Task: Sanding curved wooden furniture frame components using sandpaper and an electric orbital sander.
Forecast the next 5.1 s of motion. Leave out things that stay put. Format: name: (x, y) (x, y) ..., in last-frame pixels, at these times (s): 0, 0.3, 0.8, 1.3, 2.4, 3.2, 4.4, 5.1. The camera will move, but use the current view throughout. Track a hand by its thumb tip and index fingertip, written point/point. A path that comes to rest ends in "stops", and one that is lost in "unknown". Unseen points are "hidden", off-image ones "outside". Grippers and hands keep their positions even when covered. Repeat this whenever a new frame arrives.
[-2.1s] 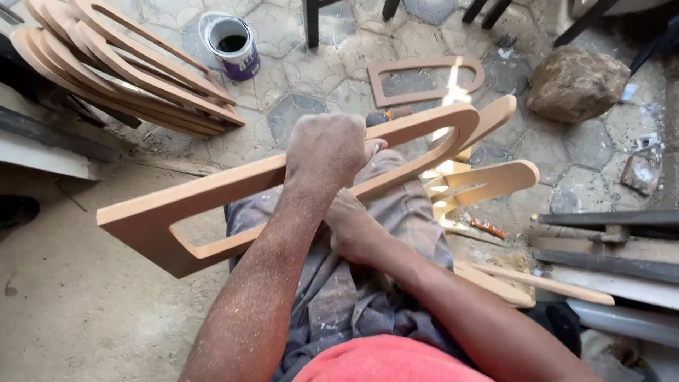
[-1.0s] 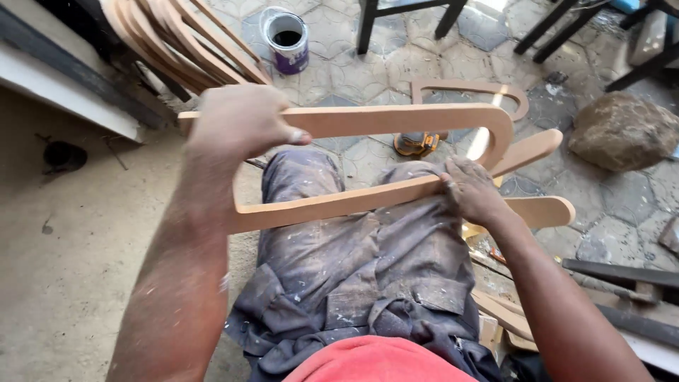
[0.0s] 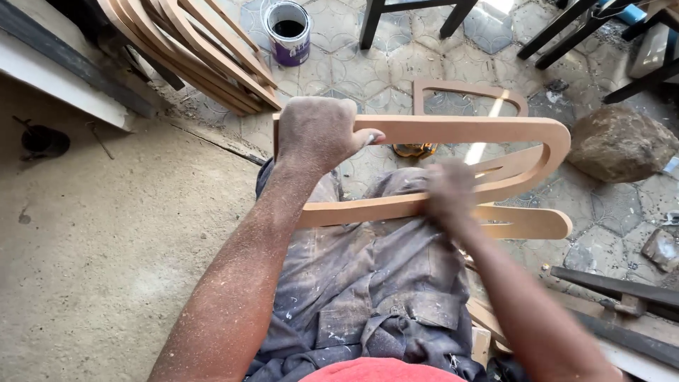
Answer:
arched wooden frame: (424, 129) (439, 149) (452, 179) (437, 131) (453, 156) (461, 171) (472, 202) (448, 129)
folded gray sandpaper: (414, 206) (397, 212) (400, 198) (404, 184) hidden hidden hidden (425, 194)
left hand: (371, 136)/(340, 127) (374, 151)/(351, 148) (378, 188)/(364, 187) (364, 127)/(345, 129) (375, 153)/(357, 152) (384, 174)/(366, 173) (385, 218)/(365, 204) (365, 127)/(349, 122)
right hand: (433, 168)/(433, 176) (380, 186)/(388, 189) (410, 194)/(419, 194) (403, 148)/(416, 168) (347, 184)/(348, 190) (397, 166)/(408, 156) (427, 177)/(428, 181) (445, 160)/(446, 172)

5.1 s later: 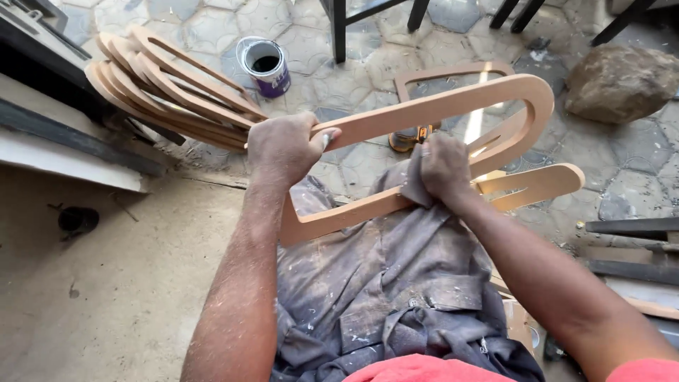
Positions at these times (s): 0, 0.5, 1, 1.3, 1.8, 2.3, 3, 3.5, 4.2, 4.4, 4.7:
arched wooden frame: (408, 114) (408, 110) (428, 141) (422, 161) (439, 161) (431, 158) (398, 133) (399, 132) (420, 131) stops
folded gray sandpaper: (416, 180) (304, 200) (375, 213) (398, 196) hidden hidden hidden hidden (338, 213) (328, 207) (297, 218)
left hand: (330, 135)/(317, 135) (327, 129)/(316, 134) (351, 165)/(338, 166) (352, 191)/(331, 191) (359, 184)/(343, 187) (358, 181)/(337, 180) (335, 154)/(308, 156) (337, 151)/(311, 151) (307, 156)/(297, 170) (258, 151)/(272, 172) (275, 145)/(295, 138)
right hand: (424, 143)/(430, 154) (295, 181)/(311, 185) (356, 192)/(363, 193) (401, 189)/(402, 186) (377, 187)/(376, 198) (343, 206)/(350, 203) (402, 155)/(406, 159) (348, 198)/(347, 195) (328, 185)/(330, 189) (321, 181)/(320, 185) (289, 168)/(283, 178)

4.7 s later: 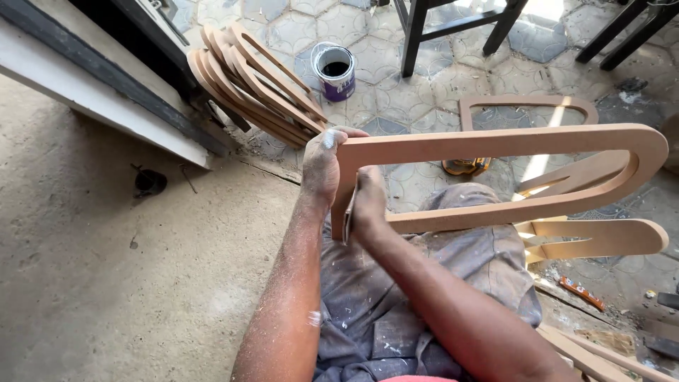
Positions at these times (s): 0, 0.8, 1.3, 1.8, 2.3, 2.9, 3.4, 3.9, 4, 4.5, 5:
arched wooden frame: (499, 143) (506, 136) (508, 137) (510, 131) (499, 125) (493, 124) (486, 123) (507, 150) (520, 146) (496, 141) (504, 141)
folded gray sandpaper: (351, 212) (359, 190) (362, 195) (357, 201) (340, 200) (369, 195) (375, 217) (456, 208) (459, 209) (421, 202) (433, 203)
left hand: (349, 137)/(369, 134) (348, 134)/(367, 136) (344, 134)/(359, 138) (343, 129)/(356, 136) (343, 118)/(348, 122) (343, 123)/(347, 131) (342, 120)/(352, 135) (349, 142)/(364, 155) (364, 150)/(377, 159) (378, 159)/(381, 177) (380, 165)/(384, 183)
right hand: (355, 162)/(345, 171) (354, 188)/(355, 183) (364, 210)/(369, 196) (352, 169)/(345, 173) (375, 153)/(374, 155) (385, 188)/(387, 179) (368, 177)/(371, 176) (434, 208)/(469, 203) (438, 215)/(471, 204) (414, 229)/(424, 204) (430, 214)/(430, 205)

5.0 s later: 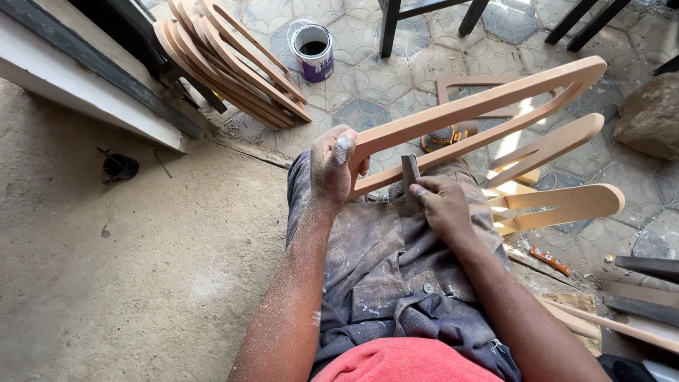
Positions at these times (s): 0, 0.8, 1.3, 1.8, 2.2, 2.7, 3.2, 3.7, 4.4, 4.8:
arched wooden frame: (472, 106) (484, 98) (480, 93) (458, 87) (457, 80) (452, 67) (443, 61) (437, 72) (500, 117) (479, 92)
folded gray sandpaper: (411, 178) (412, 182) (365, 173) (362, 175) (362, 172) (365, 189) (367, 159) (377, 183) (376, 196) (374, 168)
left hand: (355, 135)/(360, 154) (352, 135)/(362, 148) (348, 122)/(366, 136) (334, 118)/(354, 133) (332, 112)/(350, 126) (330, 102)/(342, 113) (338, 95)/(350, 117) (323, 93)/(335, 105) (355, 141)/(371, 151) (345, 106)/(359, 122)
right hand: (408, 189)/(408, 181) (418, 172)/(421, 176) (361, 179)/(359, 173) (360, 184)/(355, 187) (366, 185)/(359, 202) (364, 186)/(361, 172) (360, 167)/(351, 160) (374, 206)/(370, 196) (377, 198)/(365, 199) (386, 208)/(376, 184)

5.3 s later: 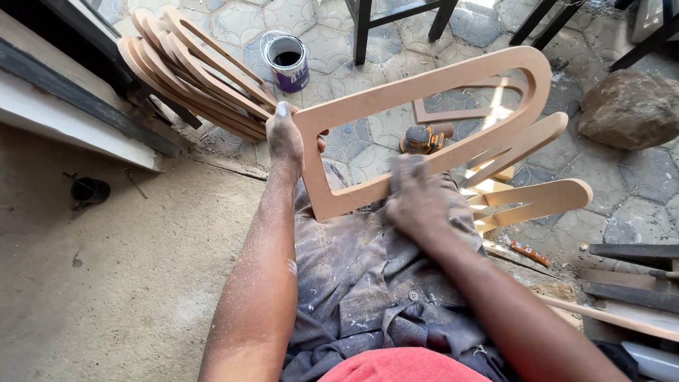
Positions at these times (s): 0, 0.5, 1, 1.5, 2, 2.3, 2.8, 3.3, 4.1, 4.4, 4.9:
arched wooden frame: (419, 87) (430, 92) (448, 94) (455, 89) (447, 91) (443, 88) (450, 95) (439, 94) (442, 89) (433, 89) (483, 81)
folded gray sandpaper: (405, 170) (329, 167) (338, 175) (338, 184) (342, 183) (341, 181) (341, 184) (333, 198) (326, 209) (368, 227) (442, 162)
left hand: (292, 106)/(302, 118) (300, 128)/(318, 135) (313, 139)/(335, 148) (315, 139)/(335, 149) (309, 139)/(330, 151) (308, 139)/(326, 150) (314, 146)/(331, 158) (308, 147)/(328, 156) (307, 135)/(323, 136) (305, 135)/(326, 147) (349, 153)/(377, 154)
right hand: (401, 201)/(401, 157) (315, 179)/(316, 179) (339, 192)/(341, 171) (322, 207)/(343, 177) (364, 212)/(327, 179) (364, 206)/(328, 173) (344, 219)/(320, 182) (348, 228)/(343, 171) (332, 244)/(330, 192) (385, 245)/(371, 192) (474, 146)/(457, 144)

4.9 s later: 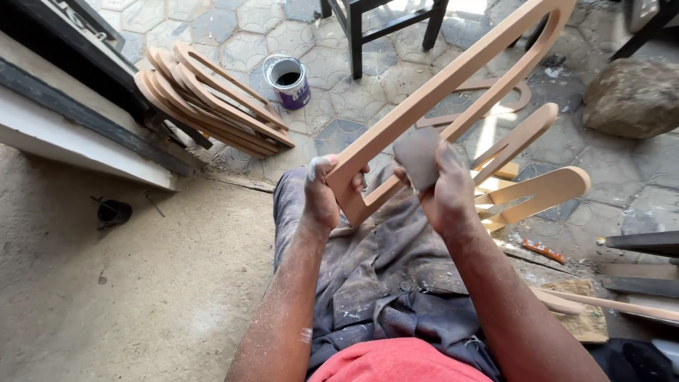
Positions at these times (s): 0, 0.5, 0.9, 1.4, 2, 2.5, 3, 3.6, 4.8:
arched wooden frame: (446, 82) (492, 58) (466, 45) (388, 119) (352, 131) (334, 132) (327, 142) (327, 145) (334, 156)
folded gray sandpaper: (418, 158) (438, 107) (447, 134) (429, 208) (412, 219) (432, 204) (437, 193) (428, 199) (412, 209)
left hand: (332, 156)/(360, 157) (374, 177)/(393, 161) (402, 149)/(412, 127) (395, 205)/(389, 195) (384, 229)/(371, 214) (388, 226)/(367, 216) stops
right hand: (445, 141)/(429, 140) (420, 129)/(455, 97) (416, 150)/(461, 90) (429, 217)/(410, 189) (417, 228)/(394, 200) (446, 232)/(435, 200) (458, 217)/(436, 184) (438, 210)/(407, 193) (407, 233)/(410, 207)

